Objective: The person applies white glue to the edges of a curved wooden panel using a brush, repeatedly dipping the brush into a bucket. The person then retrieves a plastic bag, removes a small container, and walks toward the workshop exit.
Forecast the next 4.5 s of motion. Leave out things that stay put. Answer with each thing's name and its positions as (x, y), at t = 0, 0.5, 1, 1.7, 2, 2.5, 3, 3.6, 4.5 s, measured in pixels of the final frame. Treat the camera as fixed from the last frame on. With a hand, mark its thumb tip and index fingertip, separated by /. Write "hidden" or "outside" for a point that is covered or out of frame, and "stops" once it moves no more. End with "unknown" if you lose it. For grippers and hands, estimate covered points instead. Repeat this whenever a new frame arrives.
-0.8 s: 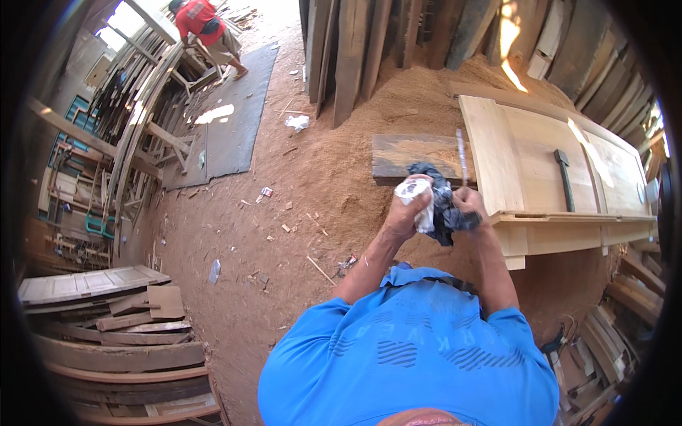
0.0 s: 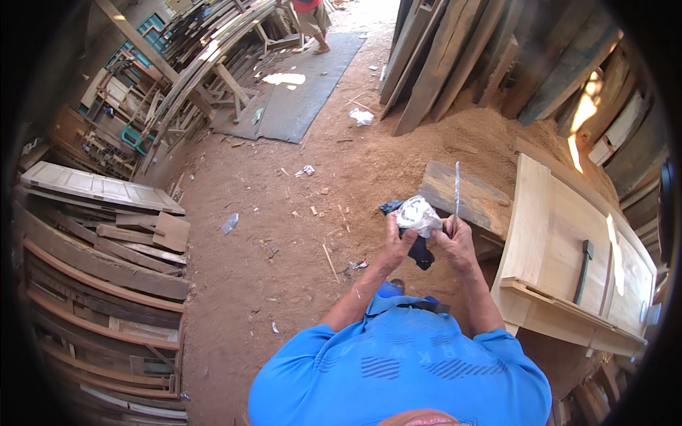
glue-stained plastic cup: (419, 216) (415, 154) (389, 91) (354, 28) (361, 30) (357, 21) (354, 23) (350, 16) (372, 28)
thin wooden glue brush: (457, 193) (452, 138) (417, 82) (376, 18) (380, 21) (373, 13) (369, 14) (365, 7) (385, 22)
crumpled black plastic bag: (416, 243) (336, 215) (320, 160) (302, 139) (313, 122) (315, 84) (315, 86) (312, 82) (320, 132)
crumpled white plastic bag: (361, 116) (361, 116) (361, 116) (361, 116) (361, 116) (361, 116) (361, 116) (341, 114) (312, 157)
left hand: (409, 224)/(410, 214) (332, 213)/(328, 198) (312, 154)/(312, 157) (300, 135)/(294, 135) (310, 117)/(306, 122) (315, 79)/(311, 81) (315, 81)/(309, 84) (308, 78)/(309, 83) (312, 127)/(313, 135)
right hand: (432, 231)/(441, 231) (421, 168)/(436, 176) (393, 102)/(402, 110) (358, 35)/(366, 39) (363, 35)/(369, 39) (357, 26)/(361, 29) (355, 26)/(358, 31) (352, 20)/(354, 24) (371, 31)/(371, 36)

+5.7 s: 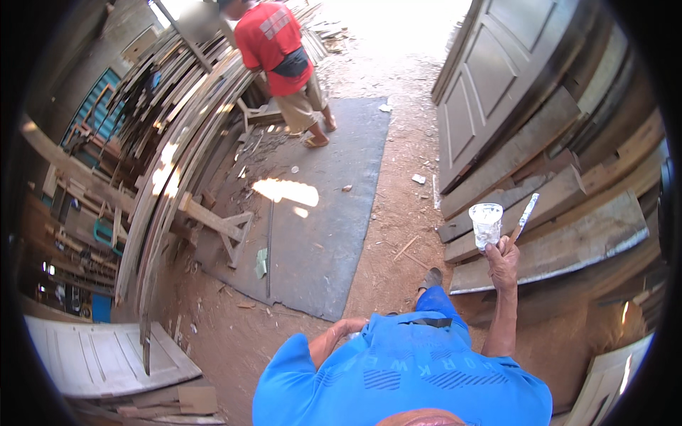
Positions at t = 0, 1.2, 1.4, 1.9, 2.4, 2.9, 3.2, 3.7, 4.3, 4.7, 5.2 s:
glue-stained plastic cup: (486, 226) (437, 88) (433, 83) (425, 44) (414, 25) (421, 20) (412, 8) (400, 4) (393, 0) outside outside
thin wooden glue brush: (524, 218) (462, 81) (456, 77) (441, 38) (427, 20) (433, 16) (423, 5) (409, 1) outside outside outside
crumpled black plastic bag: hidden (383, 168) (395, 144) hidden hidden hidden hidden hidden hidden hidden hidden
crumpled white plastic bag: (353, 335) (379, 214) (391, 193) (397, 169) (394, 131) (398, 109) (393, 99) (385, 84) (387, 60) (368, 65) (366, 60)
left hand: (369, 335)/(366, 327) (384, 167)/(384, 165) (395, 145)/(400, 143) (401, 123)/(396, 130) (396, 93)/(392, 100) (396, 70)/(396, 73) (394, 66)/(393, 70) (389, 51)/(386, 56) (382, 30)/(382, 33) (370, 37)/(368, 43) (365, 34)/(363, 40)
right hand: (488, 242)/(502, 252) (442, 97)/(455, 103) (438, 92)/(449, 97) (427, 49)/(436, 53) (417, 28)/(425, 31) (423, 23)/(428, 25) (415, 11)/(420, 13) (403, 5)/(408, 7) (395, 2)/(399, 3) outside outside

